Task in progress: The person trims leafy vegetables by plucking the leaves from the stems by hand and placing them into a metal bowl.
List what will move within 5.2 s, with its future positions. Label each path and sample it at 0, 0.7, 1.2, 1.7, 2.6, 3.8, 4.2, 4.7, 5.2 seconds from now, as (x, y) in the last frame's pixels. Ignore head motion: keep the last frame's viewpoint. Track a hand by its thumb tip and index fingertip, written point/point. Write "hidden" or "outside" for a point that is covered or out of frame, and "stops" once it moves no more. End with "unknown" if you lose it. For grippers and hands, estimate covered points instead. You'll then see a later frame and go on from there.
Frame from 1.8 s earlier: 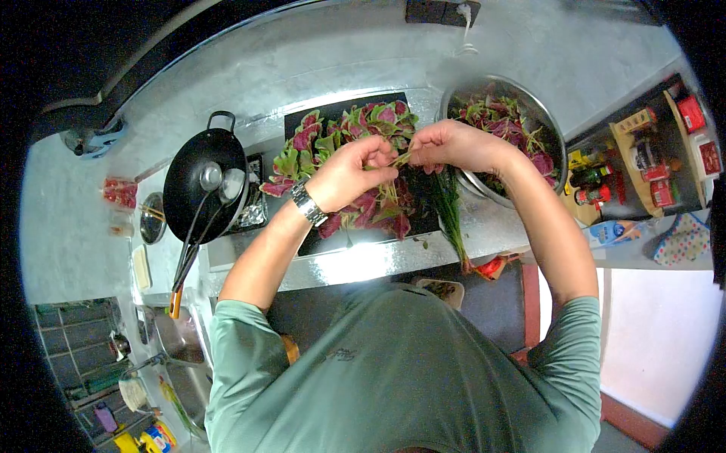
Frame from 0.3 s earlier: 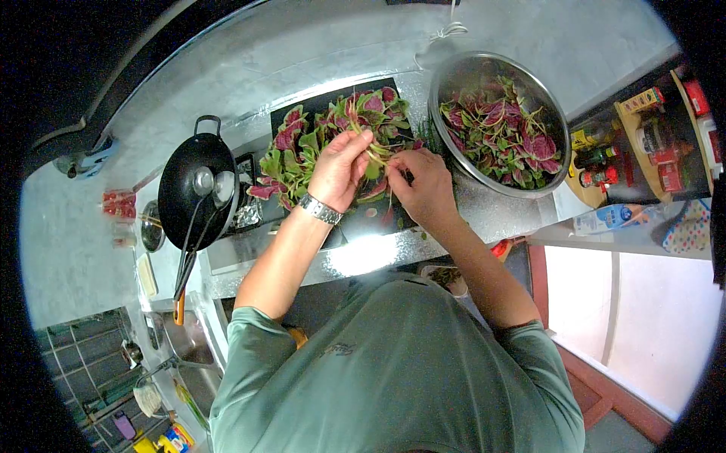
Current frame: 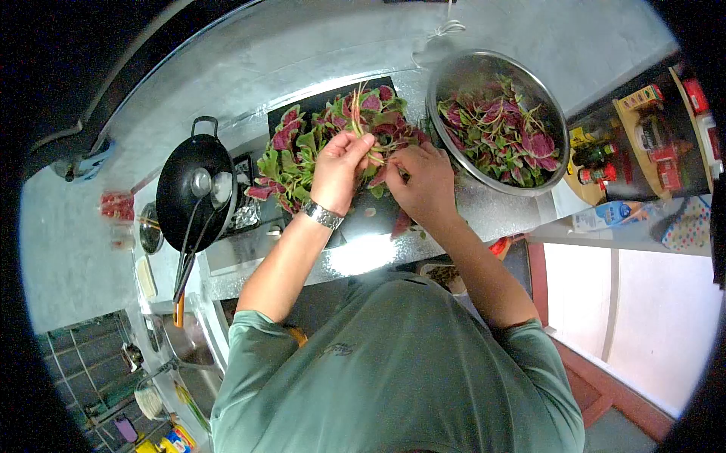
small bunch of amaranth stems: (370, 149) (369, 147) (376, 154) (378, 156) (370, 152) (372, 166) (374, 163) (358, 164) (365, 189)
left hand: (367, 137)/(368, 142) (351, 138)/(356, 139) (357, 141)/(366, 142) (362, 140)/(369, 144) (355, 145)/(358, 146) (368, 155)/(371, 156) (367, 148)/(368, 151) (355, 153)/(359, 156) (363, 185)/(370, 186)
right hand: (393, 166)/(396, 164) (436, 160)/(435, 160) (410, 169)/(407, 158) (404, 165)/(408, 162) (422, 162)/(418, 164) (391, 174)/(399, 172) (402, 157)/(406, 157) (569, 101)/(561, 98) (537, 87)/(545, 84)

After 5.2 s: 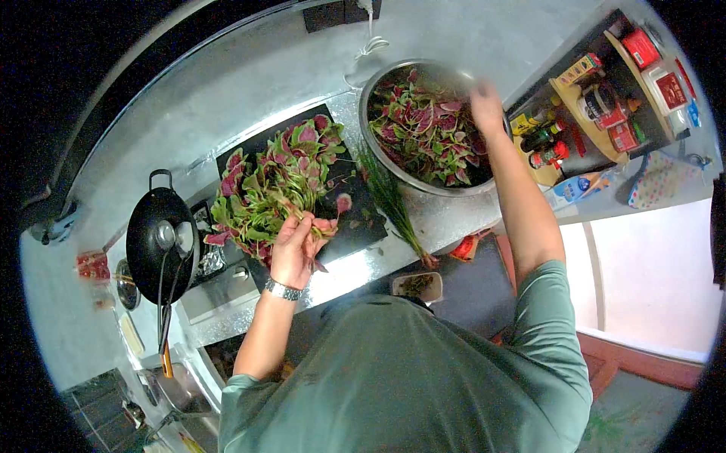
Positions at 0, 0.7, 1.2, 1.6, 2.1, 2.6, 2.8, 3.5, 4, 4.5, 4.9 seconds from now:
small bunch of amaranth stems: (309, 221) (288, 243) (277, 252) (275, 263) (268, 270) (266, 276) (268, 276) (266, 275) (267, 277) (259, 278) (246, 209)
bunch of leafy amaranth stalks: hidden hidden hidden hidden hidden hidden (308, 177) (307, 172) (275, 136) (277, 112) (322, 226)
left hand: (306, 217)/(313, 217) (297, 251)/(298, 244) (283, 246)/(291, 250) (282, 258)/(287, 261) (275, 267)/(280, 269) (274, 271)/(279, 273) (276, 273)/(281, 274) (274, 273)/(281, 274) (274, 272)/(281, 275) (269, 273)/(276, 276) (265, 210)/(274, 200)
right hand: (466, 86)/(475, 80) (430, 130)/(442, 108) (436, 110)/(441, 88) (308, 204)/(313, 203) (298, 202)/(305, 193) (309, 198)/(314, 201) (308, 200)/(316, 199) (308, 188)/(312, 187) (291, 135)/(285, 141) (308, 110)/(305, 123) (328, 199)/(344, 202)

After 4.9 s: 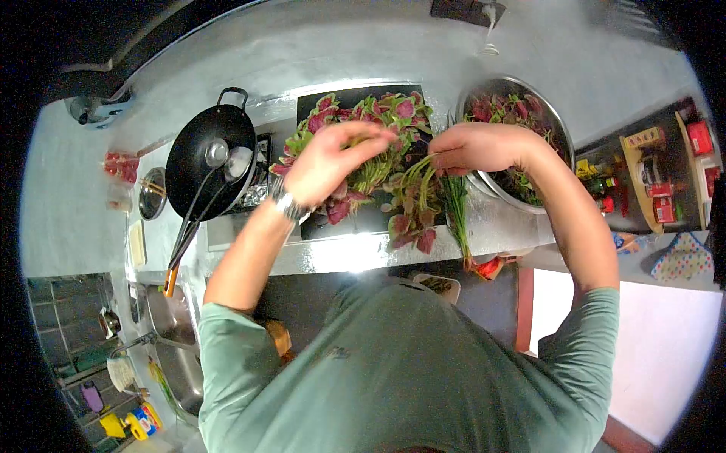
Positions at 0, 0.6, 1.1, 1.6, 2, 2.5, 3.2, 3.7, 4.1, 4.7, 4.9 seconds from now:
bunch of leafy amaranth stalks: (417, 187) (417, 187) (407, 161) (412, 163) (410, 172) (411, 171) (414, 171) (418, 174) (419, 172) (414, 172) (410, 171)
left hand: (383, 148)/(388, 144) (431, 183)/(422, 180) (401, 142)/(394, 150) (402, 138)/(404, 153) (400, 144)/(406, 161) (405, 154)/(404, 164) (405, 153)/(406, 157) (409, 162)/(413, 165) stops
right hand: (438, 163)/(447, 171) (429, 173)/(446, 175) (469, 131)/(472, 124) (435, 177)/(436, 171) (428, 183)/(432, 171) (441, 177)/(443, 166) (451, 185)/(457, 175) (448, 189)/(455, 183) (461, 188)/(469, 177) (441, 189)/(442, 169) (433, 189)/(441, 181)

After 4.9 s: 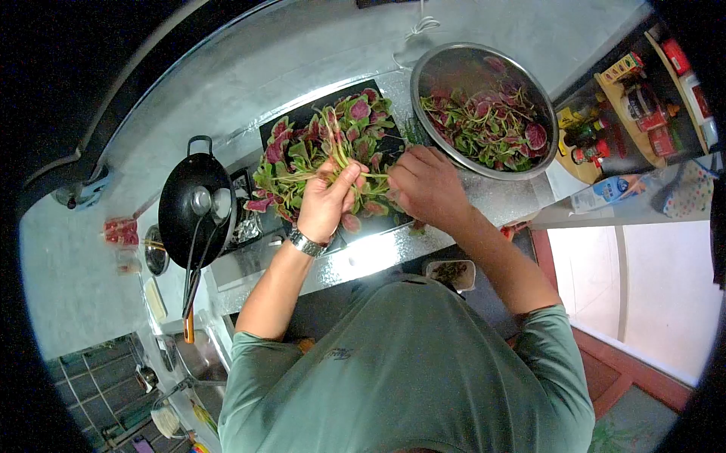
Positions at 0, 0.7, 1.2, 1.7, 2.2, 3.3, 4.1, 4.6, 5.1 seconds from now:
bunch of leafy amaranth stalks: (365, 177) (357, 166) (368, 178) (368, 174) (372, 172) (353, 162) (371, 161) (365, 156) (368, 175)
left hand: (355, 167)/(361, 168) (344, 154)/(357, 158) (349, 163)/(361, 169) (358, 157)/(367, 163) (365, 158)/(374, 164) (342, 145)/(355, 150) (365, 147)/(376, 154) (356, 144)/(368, 151) (370, 164)/(383, 175)
right hand: (394, 189)/(399, 179) (420, 165)/(418, 154) (401, 175)/(398, 174) (401, 185)/(406, 181) (403, 163)/(408, 158) (414, 146)/(412, 147) (396, 176)/(395, 179) (451, 140)/(444, 147) (515, 80)/(527, 77)

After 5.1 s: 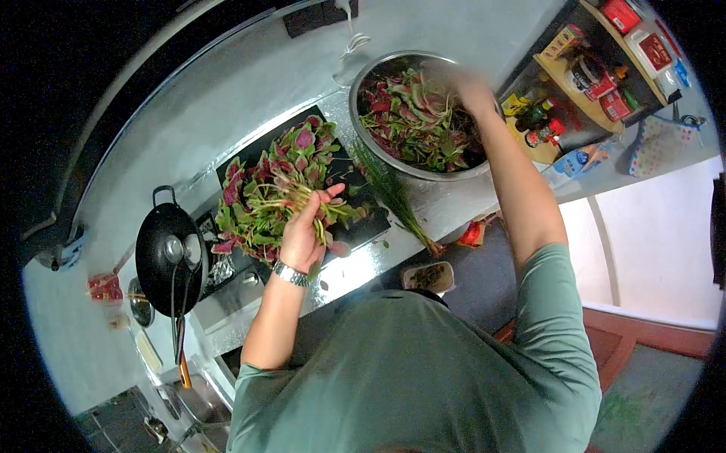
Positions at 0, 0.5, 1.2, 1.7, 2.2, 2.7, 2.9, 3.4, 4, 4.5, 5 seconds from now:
bunch of leafy amaranth stalks: (315, 204) (383, 211) (446, 283) hidden hidden hidden hidden hidden hidden hidden hidden
large pile of red and green amaranth: (276, 187) (276, 187) (276, 187) (276, 187) (276, 187) (276, 187) (276, 187) (276, 187) (276, 187) (271, 208) (270, 208)
left hand: (316, 193)/(329, 201) (392, 214)/(403, 217) (448, 290)/(443, 279) (429, 293)/(428, 281) (348, 304)/(342, 294) (317, 304)/(314, 296) (316, 301)/(313, 291) (310, 299)/(309, 289) stops
right hand: (452, 79)/(464, 74) (520, 199)/(517, 191) (515, 303)/(512, 301) (516, 279)/(512, 277) (403, 243)/(399, 234) (293, 222)/(295, 211) (286, 233)/(292, 217) (285, 232)/(281, 214) (287, 248)/(275, 237) (293, 244)/(294, 225) (286, 252)/(283, 229)

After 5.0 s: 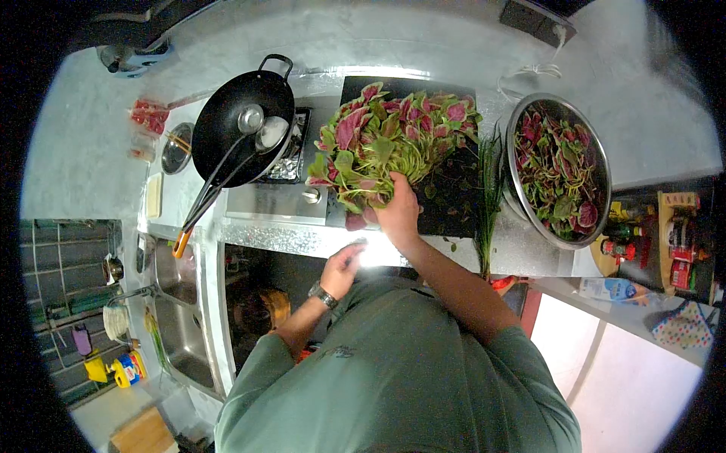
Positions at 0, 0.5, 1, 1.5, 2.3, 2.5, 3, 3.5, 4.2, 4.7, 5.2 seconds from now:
large pile of red and green amaranth: (383, 147) (385, 141) (396, 137) (398, 137) (378, 159) stops
handful of leafy amaranth stalks: hidden hidden hidden hidden (434, 114) (419, 112) (440, 124) (437, 125) (442, 130) (436, 117) (438, 111)
left hand: (361, 254)/(365, 247) (360, 253)/(363, 245) (341, 213)/(341, 196) (381, 173)/(360, 139) (386, 164)/(390, 135) (382, 165)/(385, 138) (377, 169)/(380, 141) (374, 167)/(376, 142) (380, 166)/(384, 139) stops
right hand: (379, 198)/(390, 176) (403, 149)/(408, 128) (420, 142)/(417, 136) (384, 187)/(398, 164) (418, 132)/(418, 131) (402, 136)/(420, 127) (431, 140)/(441, 134) (430, 141)/(446, 127) (435, 176)/(454, 171) (428, 154)/(441, 147) (455, 149)/(464, 138)

